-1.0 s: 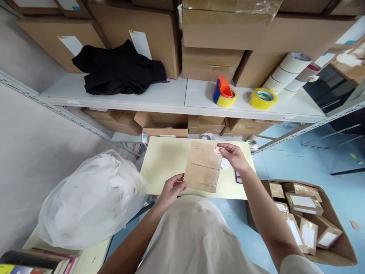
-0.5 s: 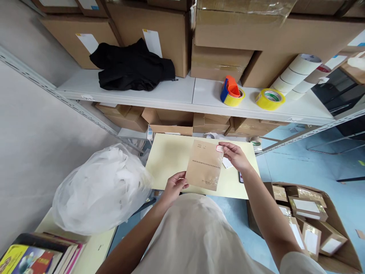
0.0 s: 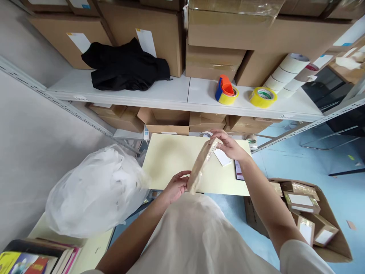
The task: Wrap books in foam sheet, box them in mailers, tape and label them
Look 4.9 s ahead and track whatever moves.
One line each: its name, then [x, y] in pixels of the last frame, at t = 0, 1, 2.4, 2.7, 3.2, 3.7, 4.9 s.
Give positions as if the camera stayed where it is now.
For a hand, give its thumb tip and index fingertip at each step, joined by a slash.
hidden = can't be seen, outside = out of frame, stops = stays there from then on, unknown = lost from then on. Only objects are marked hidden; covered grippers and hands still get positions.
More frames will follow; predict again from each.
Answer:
tan paperback book: [202, 164] [197, 165] [162, 148] [161, 147] [161, 146] stops
orange and blue tape dispenser: [226, 91] [226, 91] [226, 91] [226, 91] [226, 91] [226, 91] [234, 97]
left hand: [192, 181]/[192, 175] [185, 169]/[187, 165] [155, 154]/[155, 147] unknown
right hand: [214, 145]/[210, 140] [216, 160]/[214, 147] [167, 151]/[170, 148] [167, 151]/[169, 147] [168, 150]/[168, 146] [171, 151]/[173, 148] unknown

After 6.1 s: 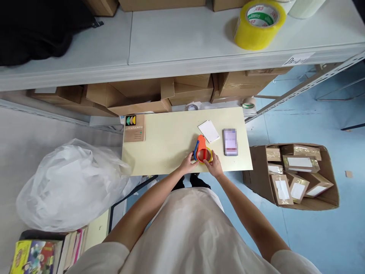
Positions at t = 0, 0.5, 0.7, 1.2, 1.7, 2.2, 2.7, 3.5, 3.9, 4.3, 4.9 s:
white foam sheet: hidden hidden hidden hidden outside outside outside outside [92, 187] [137, 164] [141, 159]
left hand: [199, 163]/[195, 151] [166, 172]/[167, 164] [122, 183]/[121, 174] [51, 185]/[37, 187] outside outside [5, 201]/[22, 187] [60, 206]/[67, 194] [89, 167]/[90, 160] [116, 157]/[118, 150] [130, 157]/[124, 148]
right hand: [203, 160]/[211, 150] [184, 159]/[185, 147] [150, 162]/[145, 156] [62, 188]/[53, 187] outside outside [14, 212]/[26, 192] [105, 169]/[119, 160] [163, 168]/[168, 164] [183, 157]/[183, 153] [181, 162]/[186, 150]

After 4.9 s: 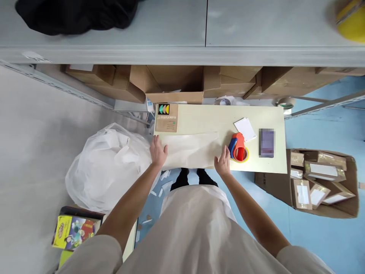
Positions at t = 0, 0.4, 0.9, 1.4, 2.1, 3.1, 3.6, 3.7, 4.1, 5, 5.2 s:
tan paperback book: [167, 118] [167, 118] [167, 118] [167, 118] [167, 118] [167, 117] [201, 147] [204, 149] [209, 149] stops
white foam sheet: [190, 150] [191, 149] [191, 150] [188, 150] [185, 150] stops
left hand: [167, 146]/[161, 136] [180, 162]/[180, 148] [177, 159]/[178, 148] [165, 146]/[161, 143] [154, 136]/[152, 140] [159, 126]/[160, 122] [190, 156]/[190, 152] [194, 158]/[194, 155] [202, 159]/[201, 156] [202, 167]/[204, 156] [202, 167]/[203, 155]
right hand: [217, 157]/[223, 145] [208, 160]/[213, 148] [207, 163]/[212, 151] [209, 163]/[213, 151] [209, 162]/[213, 151] [176, 126]/[177, 121] [212, 158]/[210, 150] [215, 161]/[213, 153] [220, 159]/[217, 153] [214, 158]/[217, 153] [216, 157]/[219, 154]

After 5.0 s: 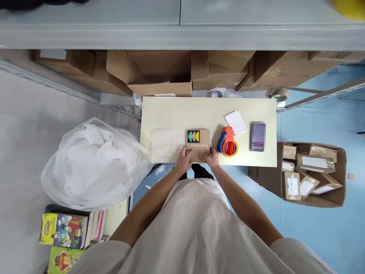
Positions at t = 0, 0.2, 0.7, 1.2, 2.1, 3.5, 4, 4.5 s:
tan paperback book: [198, 145] [197, 145] [209, 144] [185, 140] [185, 142] [164, 135] [156, 113] [155, 112]
white foam sheet: [170, 145] [170, 145] [182, 142] [183, 142] [183, 143] [163, 137] [155, 115] [155, 114]
left hand: [191, 163]/[193, 151] [191, 163]/[192, 151] [201, 162]/[203, 147] [177, 141]/[181, 146] [179, 153]/[181, 145] [157, 144]/[158, 141] [148, 126]/[150, 120] [149, 127]/[147, 118]
right hand: [203, 154]/[206, 149] [204, 153]/[208, 149] [210, 152]/[214, 149] [182, 151]/[183, 146] [193, 151]/[194, 147] [170, 151]/[177, 142] [164, 130]/[170, 120] [163, 131]/[171, 120]

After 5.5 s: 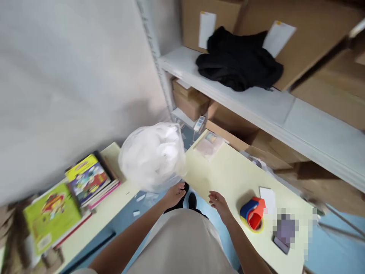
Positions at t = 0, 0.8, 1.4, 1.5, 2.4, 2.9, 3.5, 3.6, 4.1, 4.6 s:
cardboard mailer box with white labels: hidden outside outside outside hidden outside [186, 273] [217, 254] [252, 204] [244, 195]
left hand: [186, 193]/[186, 186] [91, 264]/[96, 251] outside outside outside outside [156, 211]/[156, 203] [178, 203]/[179, 194] [211, 179]/[211, 171] [214, 172]/[209, 174]
right hand: [211, 196]/[211, 193] [120, 223]/[122, 218] outside outside outside [79, 239]/[91, 226] [246, 253]/[244, 245] [262, 244]/[259, 238] [268, 204]/[265, 199] [251, 201]/[260, 192]

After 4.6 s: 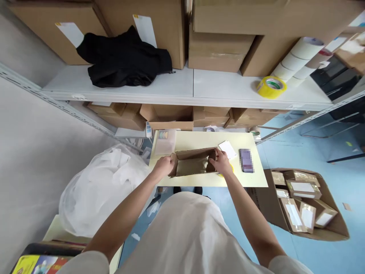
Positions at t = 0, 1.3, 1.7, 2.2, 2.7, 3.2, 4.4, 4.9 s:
orange and blue tape dispenser: [223, 165] [223, 165] [223, 165] [223, 165] [223, 165] [223, 165] [205, 161] [208, 163]
cardboard mailer box with white labels: [194, 162] [194, 162] [191, 164] [193, 160] [194, 162] [193, 161] [190, 172] [190, 173]
left hand: [175, 162]/[170, 166] [174, 165]/[174, 153] [175, 167]/[171, 154] [185, 170]/[182, 153] [184, 173]/[183, 155] [191, 171]/[193, 158] [193, 177]/[194, 166] [193, 157]/[194, 160]
right hand: [210, 161]/[213, 150] [213, 163]/[219, 145] [211, 164]/[208, 152] [205, 170]/[209, 153] [207, 173]/[208, 157] [208, 171]/[210, 156] [208, 155]/[217, 162] [211, 156]/[220, 163]

